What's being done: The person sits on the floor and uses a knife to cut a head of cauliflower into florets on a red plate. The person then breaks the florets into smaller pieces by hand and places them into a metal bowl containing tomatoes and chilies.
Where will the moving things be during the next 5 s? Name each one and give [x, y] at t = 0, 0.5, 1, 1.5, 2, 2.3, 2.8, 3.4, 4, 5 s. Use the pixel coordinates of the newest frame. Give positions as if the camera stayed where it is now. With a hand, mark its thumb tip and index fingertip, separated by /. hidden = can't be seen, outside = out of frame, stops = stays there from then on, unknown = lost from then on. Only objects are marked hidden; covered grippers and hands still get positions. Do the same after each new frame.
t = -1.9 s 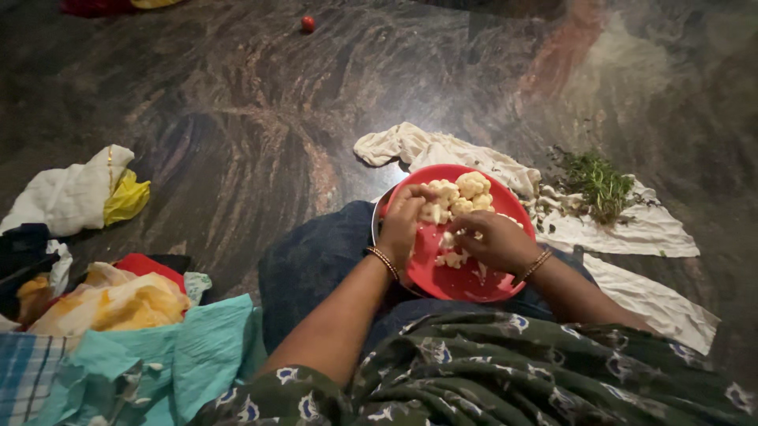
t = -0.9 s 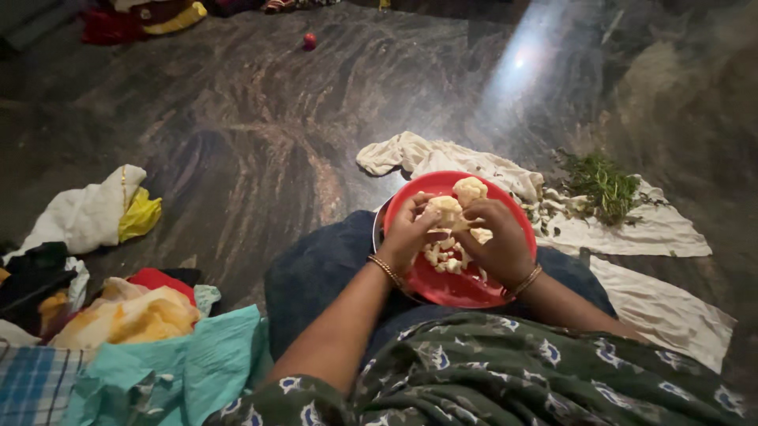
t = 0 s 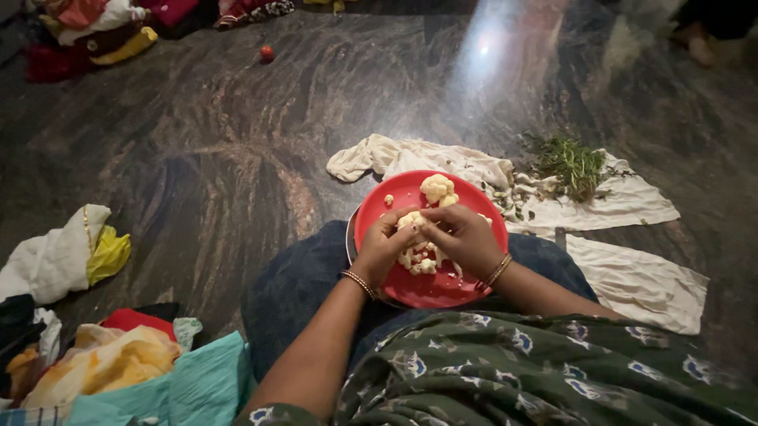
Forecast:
large cauliflower floret: [412, 224] [411, 226] [419, 236] [419, 236] [417, 231] [416, 228] [415, 225] [428, 232] [431, 223] [457, 217]
left hand: [412, 227]/[418, 210] [410, 229]/[418, 207] [422, 246]/[432, 220] [413, 246]/[425, 220] [411, 236]/[419, 214] [412, 234]/[416, 212] [404, 228]/[404, 210] [430, 248]/[423, 234] [418, 235]/[425, 232] [418, 239]/[421, 229]
right hand: [427, 231]/[425, 215] [437, 222]/[430, 217] [427, 237]/[425, 227] [432, 240]/[419, 223] [429, 240]/[411, 215] [428, 234]/[422, 216] [433, 238]/[435, 215] [430, 245]/[433, 218] [444, 236]/[453, 205] [466, 216]/[471, 195]

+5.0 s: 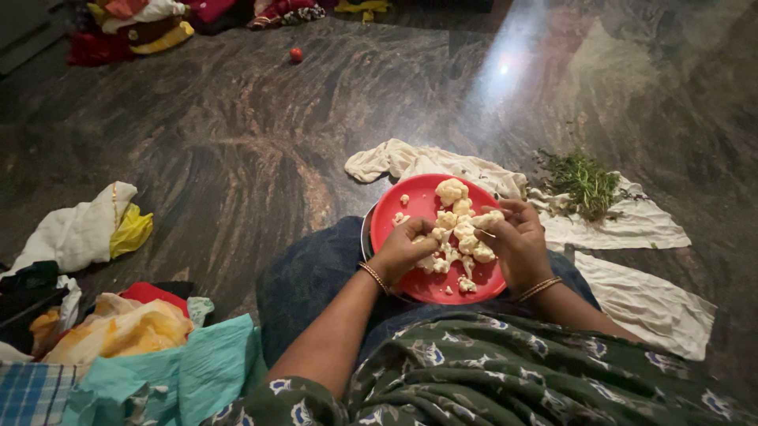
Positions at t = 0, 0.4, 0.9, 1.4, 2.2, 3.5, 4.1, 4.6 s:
large cauliflower floret: [484, 222] [470, 234] [476, 230] stops
small cauliflower piece: hidden hidden [501, 217] [478, 237] [490, 223] [451, 244] [443, 240] [428, 221]
left hand: [440, 243]/[443, 233] [433, 236]/[442, 225] [431, 233]/[437, 225] [439, 240]/[450, 233] [447, 245]/[446, 243] [448, 251]/[451, 252] [442, 248]/[449, 242] [430, 227]/[434, 222]
right hand: [490, 224]/[497, 205] [474, 233]/[471, 218] [501, 219]/[504, 205] [470, 239]/[471, 228] [484, 226]/[482, 225] [456, 254]/[450, 242] [472, 241]/[463, 235] [466, 245]/[463, 237]

